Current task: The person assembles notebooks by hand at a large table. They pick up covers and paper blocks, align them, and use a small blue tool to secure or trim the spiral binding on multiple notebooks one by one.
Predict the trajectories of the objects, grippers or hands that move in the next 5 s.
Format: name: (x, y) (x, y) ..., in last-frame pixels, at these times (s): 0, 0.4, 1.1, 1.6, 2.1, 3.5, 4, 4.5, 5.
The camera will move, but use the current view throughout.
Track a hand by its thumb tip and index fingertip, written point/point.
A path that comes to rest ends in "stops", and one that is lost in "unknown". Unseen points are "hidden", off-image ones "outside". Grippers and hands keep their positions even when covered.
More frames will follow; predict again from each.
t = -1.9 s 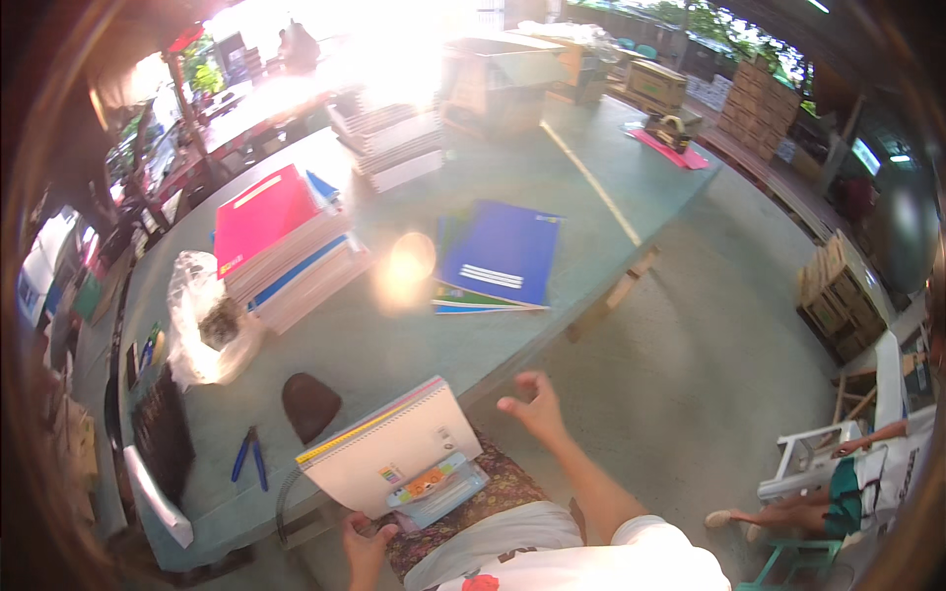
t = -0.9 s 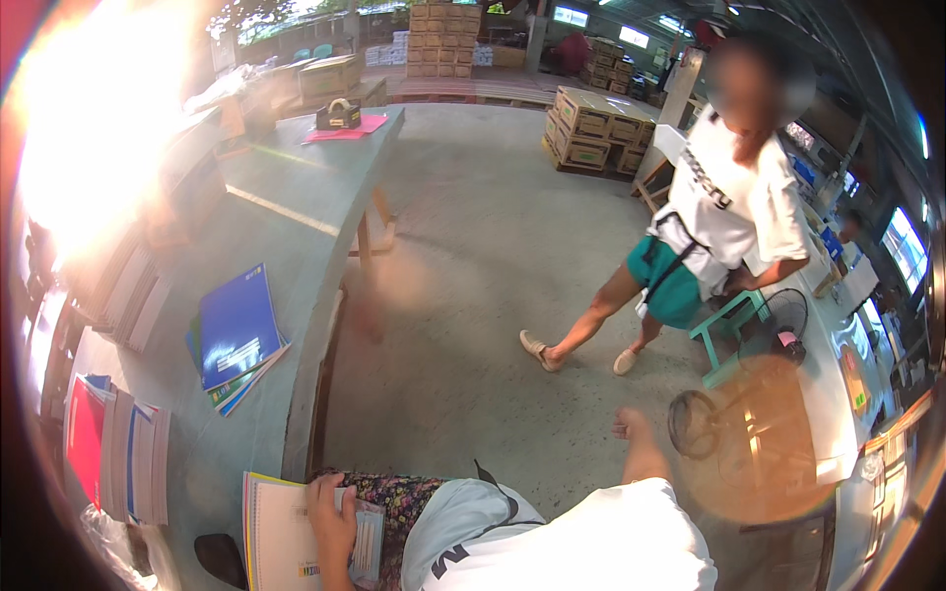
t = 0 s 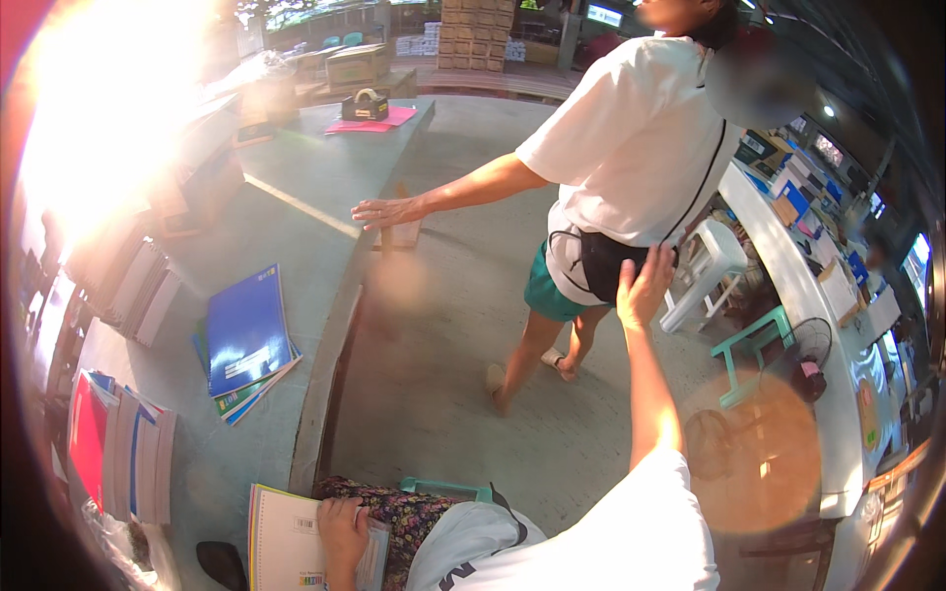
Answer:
stack of spiral notebooks with cartoon-printed holder: (296, 542) (298, 543) (285, 556) (282, 555) (284, 554) (277, 559) (291, 561) (195, 476) (182, 456)
left hand: (364, 513)/(358, 505) (368, 515)/(361, 509) (376, 510)/(369, 504) (377, 512)/(370, 505) (378, 511)/(372, 505) (348, 552)/(330, 548) (368, 587)/(350, 580) (242, 525)/(221, 507) (208, 554)/(191, 551)
right hand: (638, 263)/(671, 252) (623, 288)/(646, 303) (606, 333)/(587, 335) (606, 333)/(591, 336) (617, 332)/(605, 336) (495, 415)/(504, 379) (376, 519)/(351, 496) (310, 474)/(291, 434) (292, 459)/(287, 421)

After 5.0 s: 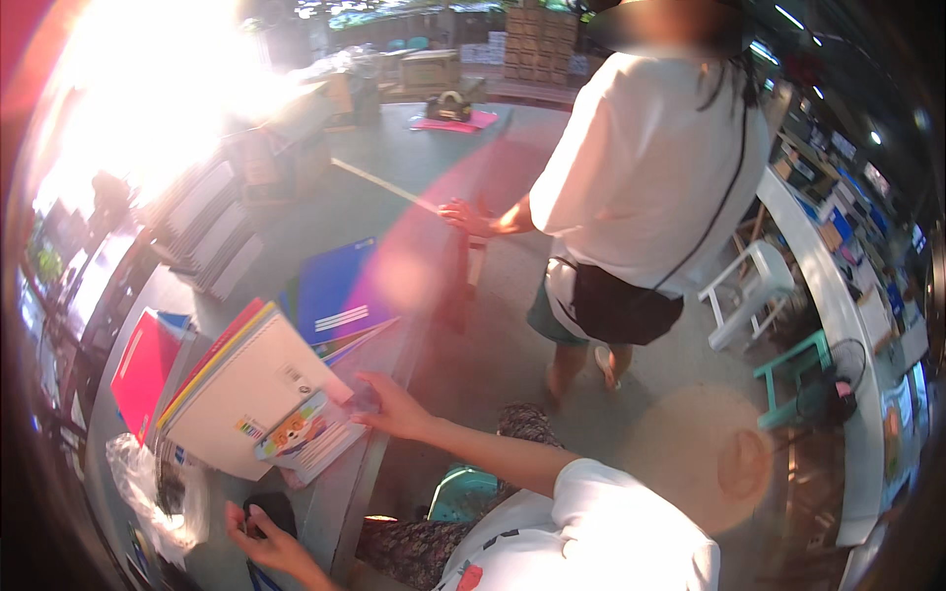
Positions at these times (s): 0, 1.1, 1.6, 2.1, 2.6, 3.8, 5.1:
left hand: (252, 504)/(233, 500) (546, 292)/(536, 276) (570, 337)/(563, 341) (645, 387)/(637, 387) (618, 390)/(612, 368) (615, 378)/(622, 350) (607, 370)/(620, 349)
right hand: (362, 415)/(362, 379) (589, 291)/(575, 272) (582, 294)/(591, 296) (604, 344)/(617, 333) (632, 327)/(635, 325) stops

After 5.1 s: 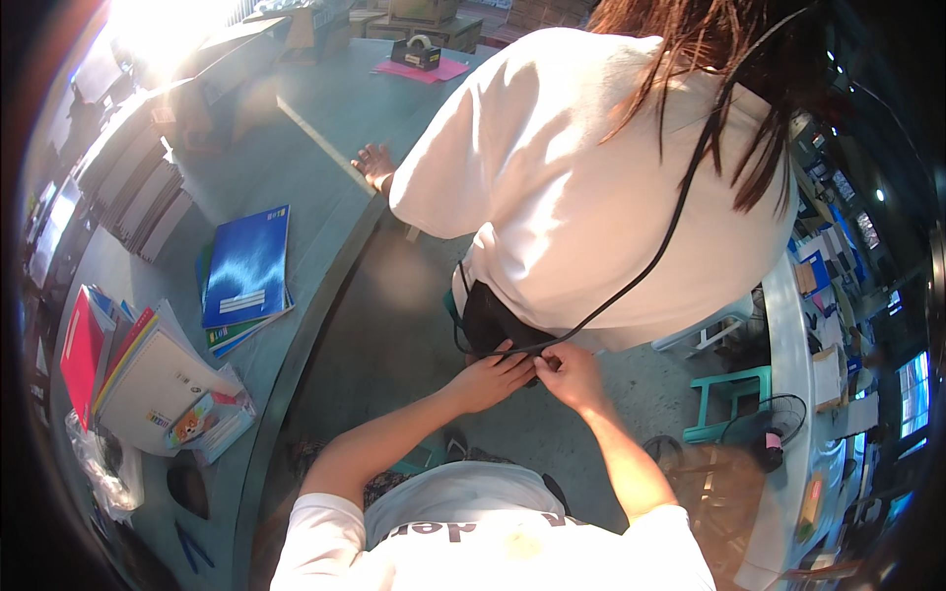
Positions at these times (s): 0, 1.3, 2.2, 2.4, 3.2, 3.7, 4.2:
left hand: (510, 388)/(529, 369) (476, 366)/(475, 363) (453, 420)/(455, 412) (424, 436)/(429, 430) (313, 485)/(315, 468) (322, 484)/(323, 477) (329, 484)/(329, 472)
right hand: (535, 362)/(544, 362) (550, 374)/(548, 388) (535, 386)/(525, 400) (479, 403)/(474, 408) (367, 429)/(365, 429) stops

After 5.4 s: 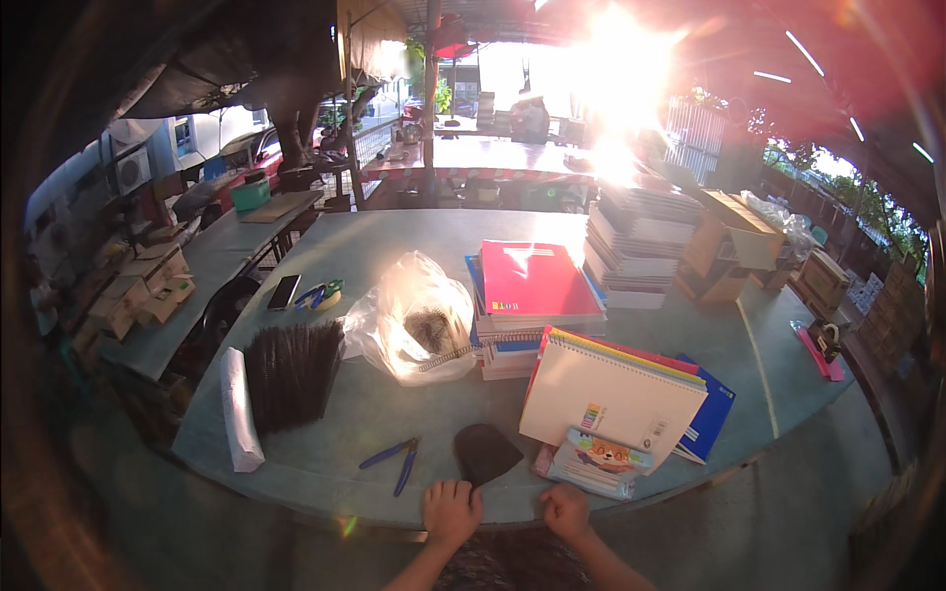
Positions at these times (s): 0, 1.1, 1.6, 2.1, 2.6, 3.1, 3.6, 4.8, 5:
stack of spiral notebooks with cartoon-printed holder: (609, 402) (609, 402) (609, 402) (609, 402) (609, 402) (586, 406) (615, 417) (547, 541) (517, 523)
left hand: (475, 494)/(466, 492) (463, 487)/(450, 479) (479, 487)/(469, 479) (467, 520)/(465, 510) (450, 503)/(443, 480) (501, 381)/(497, 365) (530, 413)/(522, 372) (471, 538)/(464, 507) (444, 527)/(430, 494)
right hand: (550, 502)/(543, 501) (533, 504)/(523, 501) (541, 503)/(534, 499) (547, 516)/(539, 514) (667, 455)/(693, 438) (597, 481)/(629, 425) (608, 492)/(648, 441) (548, 580)/(546, 540) (528, 566)/(534, 529)

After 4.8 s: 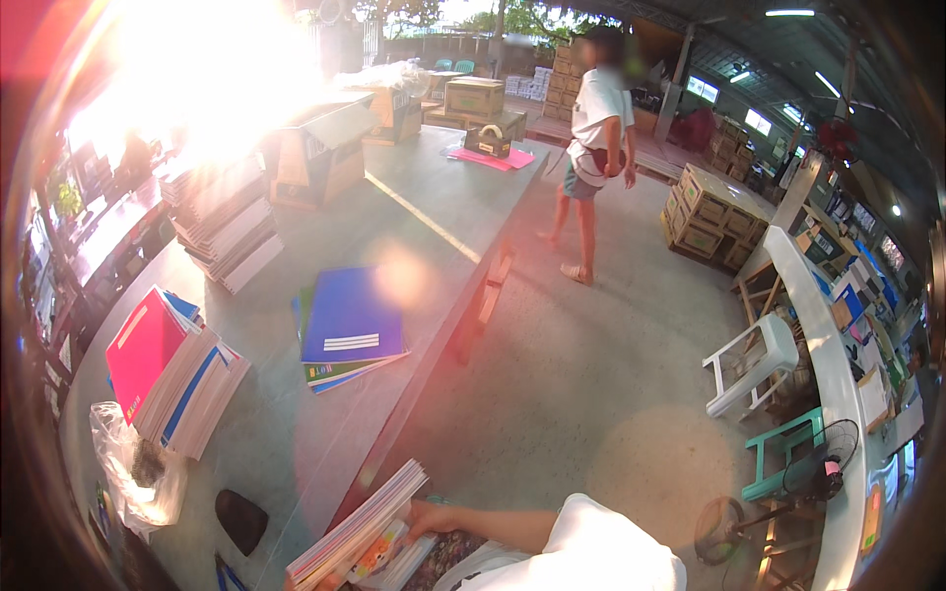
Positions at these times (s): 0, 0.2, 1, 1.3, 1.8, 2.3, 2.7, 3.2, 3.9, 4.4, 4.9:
stack of spiral notebooks with cartoon-printed holder: (355, 535) (328, 539) (337, 556) (324, 558) (304, 583) (299, 585) (286, 590) outside (289, 572) stops
dark brown rounded rubber pad: (241, 520) (241, 520) (241, 520) (241, 520) (241, 520) (241, 520) (241, 520) (241, 520) (224, 534) outside outside
left hand: (323, 577)/(294, 559) (304, 586)/(270, 572) outside/(294, 587) outside outside outside outside outside (212, 534)/(181, 518) outside outside
right hand: (409, 549)/(372, 520) (392, 547)/(363, 515) (373, 532)/(379, 515) (386, 534)/(383, 508) (334, 488)/(323, 481) (335, 568)/(304, 574) outside outside outside (328, 554)/(325, 543) (333, 556)/(330, 547)

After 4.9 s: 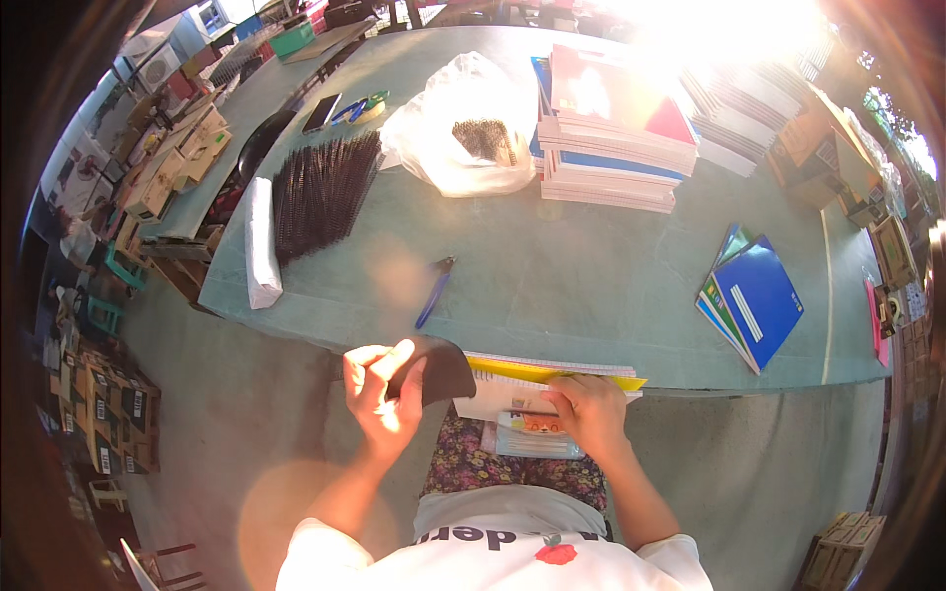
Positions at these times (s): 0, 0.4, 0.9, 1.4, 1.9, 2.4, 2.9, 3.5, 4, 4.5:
dark brown rounded rubber pad: (436, 371) (484, 423) (509, 403) (527, 385) (539, 446) (547, 402) (556, 431) (590, 378) (566, 314) (548, 307)
left hand: (439, 381)/(445, 365) (475, 404)/(490, 389) (494, 395)/(511, 382) (510, 376)/(521, 362) (538, 437)/(552, 423) (540, 399)/(552, 382) (546, 409)/(564, 398) (575, 371)/(589, 347) (553, 310)/(561, 293) (574, 419)/(574, 404)
right hand: (544, 396)/(553, 389) (537, 395)/(546, 389) (605, 413)/(603, 399) (606, 393)/(591, 390) (604, 392)/(589, 389) (602, 392)/(588, 391) (604, 390)/(589, 388) (621, 381)/(588, 388) (596, 399)/(590, 389) (600, 410)/(597, 397)

